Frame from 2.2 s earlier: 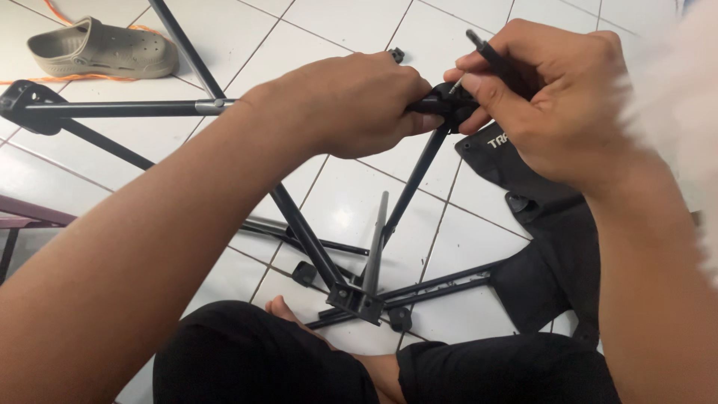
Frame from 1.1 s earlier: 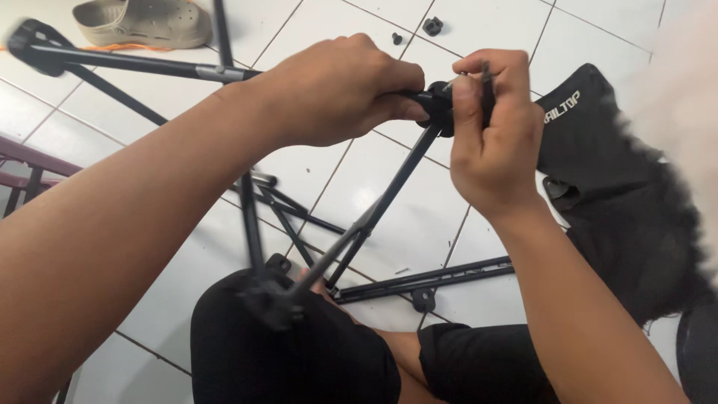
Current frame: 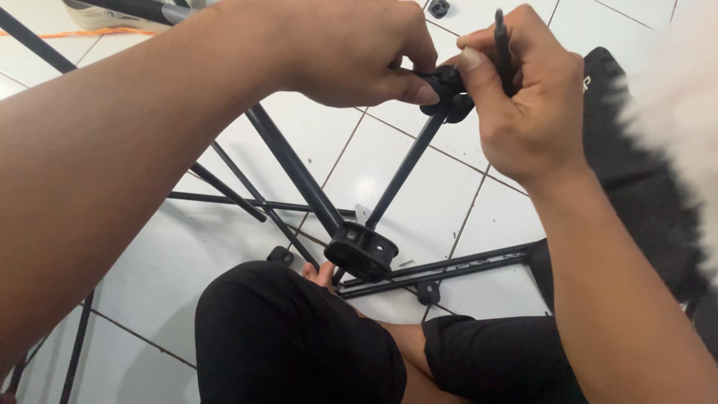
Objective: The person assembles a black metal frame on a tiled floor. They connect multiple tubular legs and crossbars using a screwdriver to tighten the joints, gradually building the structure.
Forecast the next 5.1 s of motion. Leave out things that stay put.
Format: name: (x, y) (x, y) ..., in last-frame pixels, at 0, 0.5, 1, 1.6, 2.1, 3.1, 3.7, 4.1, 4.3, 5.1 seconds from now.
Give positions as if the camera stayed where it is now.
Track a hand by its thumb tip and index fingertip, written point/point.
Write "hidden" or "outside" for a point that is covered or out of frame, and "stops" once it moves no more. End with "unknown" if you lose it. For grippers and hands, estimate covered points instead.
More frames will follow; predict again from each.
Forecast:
black tubular folding frame: (292, 163) (286, 161) (295, 167) (281, 173) (289, 185) (262, 192) (269, 167) (271, 169) (277, 169) (241, 185)
black-handled screwdriver: (504, 50) (501, 75) (494, 91) (493, 86) (497, 78) (471, 55) (479, 46) (474, 53) (465, 64) (494, 100)
left hand: (427, 99)/(410, 84) (434, 108)/(418, 90) (436, 120)/(420, 105) (439, 127)/(430, 110) (432, 119)/(379, 101) (420, 113)/(360, 98) (417, 120)/(354, 99) (422, 129)/(358, 98) (428, 138)/(370, 109) (417, 101)/(368, 92)
right hand: (471, 55)/(473, 62) (469, 63)/(470, 75) (469, 89)/(474, 83) (462, 89)/(475, 95) (464, 64)/(472, 75) (443, 49)/(448, 59) (425, 46)/(426, 58) (426, 57)/(430, 66) (432, 68)/(446, 77) (455, 114)/(464, 60)

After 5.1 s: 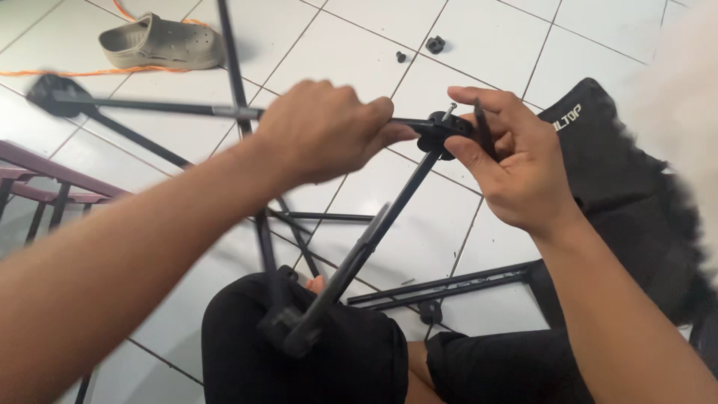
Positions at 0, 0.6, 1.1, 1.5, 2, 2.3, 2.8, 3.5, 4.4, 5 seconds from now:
black tubular folding frame: (260, 208) (302, 169) (315, 164) (319, 148) (325, 153) (330, 155) (337, 171) (347, 175) (333, 175) (329, 179)
black-handled screwdriver: (484, 129) (486, 110) (523, 72) (530, 85) (544, 94) (525, 113) (516, 139) (543, 135) (582, 113) (506, 132)
small silver screw: (449, 111) (451, 121) (459, 118) (479, 125) (487, 130) (490, 132) (487, 154) (493, 157) (474, 135) (462, 122)
left hand: (415, 132)/(372, 124) (413, 133)/(356, 135) (424, 134)/(358, 135) (448, 136)/(384, 135) (455, 137)/(394, 139) (457, 140)/(398, 142) (465, 158)/(398, 156) (471, 158)/(403, 154) (452, 157)/(398, 149) (426, 141)/(379, 125)
right hand: (449, 142)/(455, 95) (454, 130)/(451, 110) (524, 91)/(526, 69) (552, 89)/(538, 66) (570, 93)/(561, 87) (557, 105)/(576, 106) (528, 137)/(583, 135) (547, 148)/(566, 131) (520, 173)/(527, 134) (459, 146)/(452, 124)

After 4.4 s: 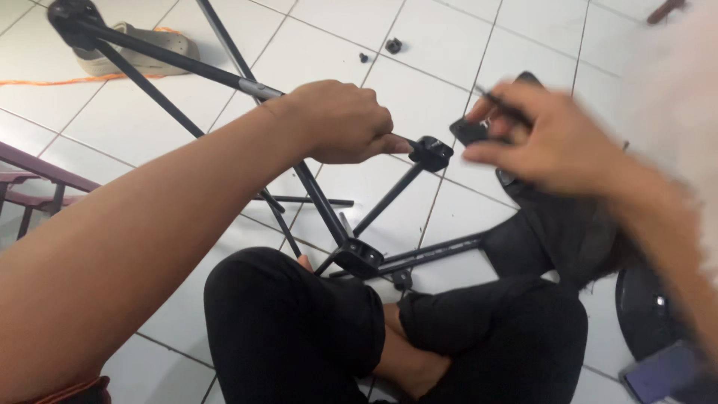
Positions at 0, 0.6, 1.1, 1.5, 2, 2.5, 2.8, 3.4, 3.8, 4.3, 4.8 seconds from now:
black tubular folding frame: (303, 174) (299, 180) (289, 181) (252, 143) (262, 154) (286, 111) (284, 86) (310, 103) (314, 110) (316, 120) (301, 124)
black-handled screwdriver: (505, 107) (451, 128) (445, 131) (438, 117) (438, 112) (435, 74) (469, 114) (463, 169) (466, 164) (462, 145) (495, 129)
small silver screw: (424, 132) (414, 121) (400, 116) (399, 107) (398, 103) (406, 93) (409, 115) (414, 153) (412, 150) (410, 139) (422, 124)
left hand: (406, 152)/(361, 148) (384, 140)/(342, 129) (381, 131)/(330, 135) (381, 148)/(356, 89) (280, 112)/(301, 85) (296, 57)/(332, 67) (325, 28)/(359, 55) (363, 53)/(384, 83) (364, 53)/(383, 84) (350, 53)/(375, 81) (338, 51)/(366, 76)
right hand: (462, 159)/(465, 127) (413, 143)/(406, 124) (407, 124)/(401, 107) (397, 124)/(396, 103) (397, 113)/(395, 95) (437, 77)/(428, 63) (491, 119)/(475, 115) (472, 168)/(470, 170) (478, 164)/(472, 175) (447, 148)/(454, 139) (447, 143)/(465, 114)

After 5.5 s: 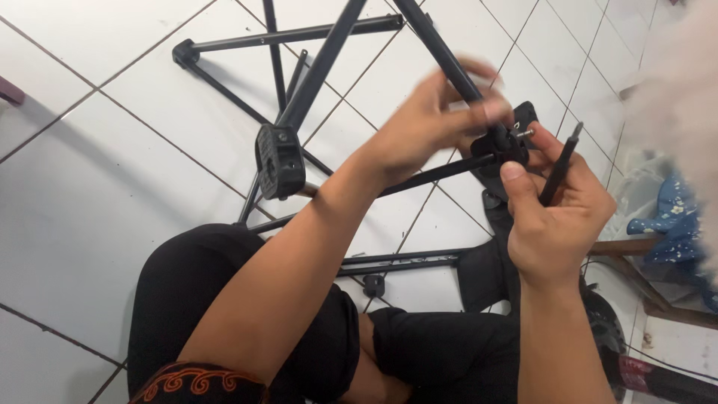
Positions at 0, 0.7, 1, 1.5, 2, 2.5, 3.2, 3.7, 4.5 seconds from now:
black tubular folding frame: (314, 84) (321, 84) (323, 88) (326, 89) (338, 91) (337, 94) (337, 96) (351, 89) (381, 117)
black-handled screwdriver: (560, 166) (600, 136) (583, 130) (576, 141) (581, 154) (605, 163) (600, 186) (554, 188) hidden
small silver screw: (523, 134) (517, 142) (521, 146) (522, 154) (527, 163) (526, 170) (524, 182) (516, 191) hidden
left hand: (502, 104)/(495, 75) (498, 118)/(487, 128) (501, 123)/(487, 133) (509, 125)/(486, 139) (511, 130)/(491, 140) (504, 138)/(490, 144) (510, 149)/(494, 154) (518, 157)/(493, 167) (495, 184)/(477, 177)
right hand: (511, 167)/(531, 134) (592, 153)/(589, 127) (590, 137)/(577, 121) (590, 152)/(579, 130) (606, 168)/(595, 146) (580, 185)/(595, 149) (593, 186)/(596, 184) (554, 197)/(577, 186) (509, 199)/(547, 205)

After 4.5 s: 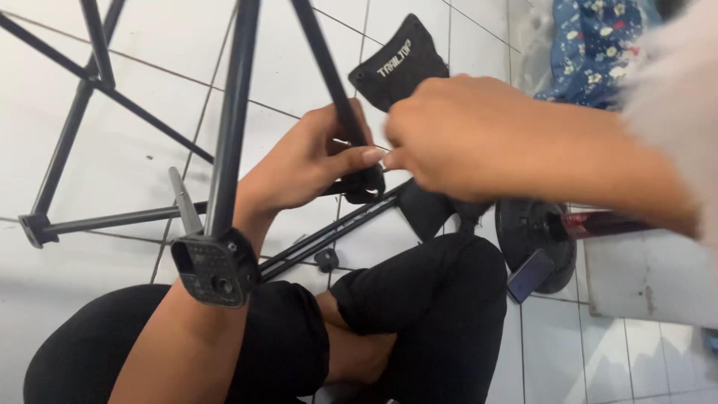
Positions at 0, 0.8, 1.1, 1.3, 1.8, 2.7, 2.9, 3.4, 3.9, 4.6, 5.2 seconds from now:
black tubular folding frame: (230, 123) (206, 122) (118, 45) (144, 13) (190, 110) (215, 91) (231, 96) (246, 99) (258, 120) (238, 86) (237, 104)
black-handled screwdriver: hidden (390, 180) (348, 215) (295, 181) (329, 147) (349, 137) (360, 135) (395, 130) (401, 147) (369, 162) (355, 158)
left hand: (378, 154)/(362, 150) (353, 141)/(338, 129) (274, 94)/(257, 34) (188, 98)/(189, 36) (128, 165)/(130, 160) (86, 115)/(76, 114) (92, 115)/(80, 108) (85, 120)/(55, 101) (187, 118)/(193, 97) (281, 44)/(261, 33) (299, 141)/(281, 142)
right hand: (397, 165)/(436, 157) (390, 180)/(413, 203) (343, 190)/(317, 212) (313, 147)/(258, 160) (308, 142)/(310, 138) (328, 140)/(336, 138) (316, 136)/(323, 143) (384, 121)/(368, 107) (387, 145)/(367, 133) (346, 171)/(349, 140) (338, 150)/(318, 151)

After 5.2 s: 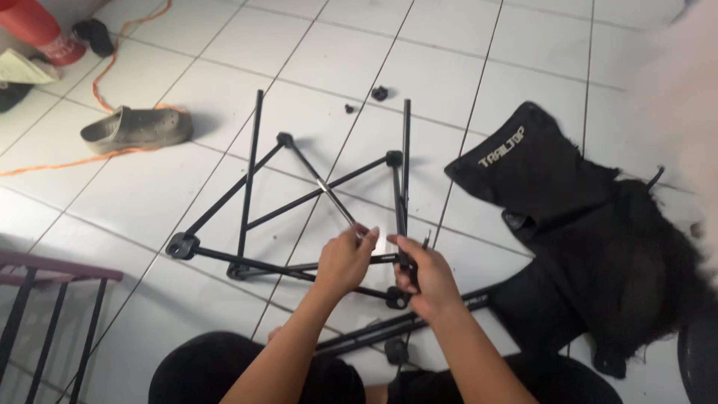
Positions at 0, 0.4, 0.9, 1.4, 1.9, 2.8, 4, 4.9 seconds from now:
black tubular folding frame: (320, 208) (307, 226) (296, 229) (293, 223) (292, 221) (304, 218) (267, 236) (321, 256)
black-handled screwdriver: (424, 247) (413, 248) (410, 258) hidden hidden hidden hidden (468, 143)
left hand: (373, 232)/(363, 233) (380, 276)/(379, 239) (375, 275)/(376, 259) (395, 278)/(388, 249) (324, 233)/(320, 239) (328, 177)/(331, 176) (330, 212)/(336, 225) (257, 237)/(250, 228)
right hand: (402, 241)/(390, 241) (392, 240)/(378, 246) (386, 266)/(392, 247) (372, 276)/(377, 264) (374, 277)/(380, 265) (377, 271)/(382, 261) (340, 249)/(350, 225) (432, 140)/(436, 142)

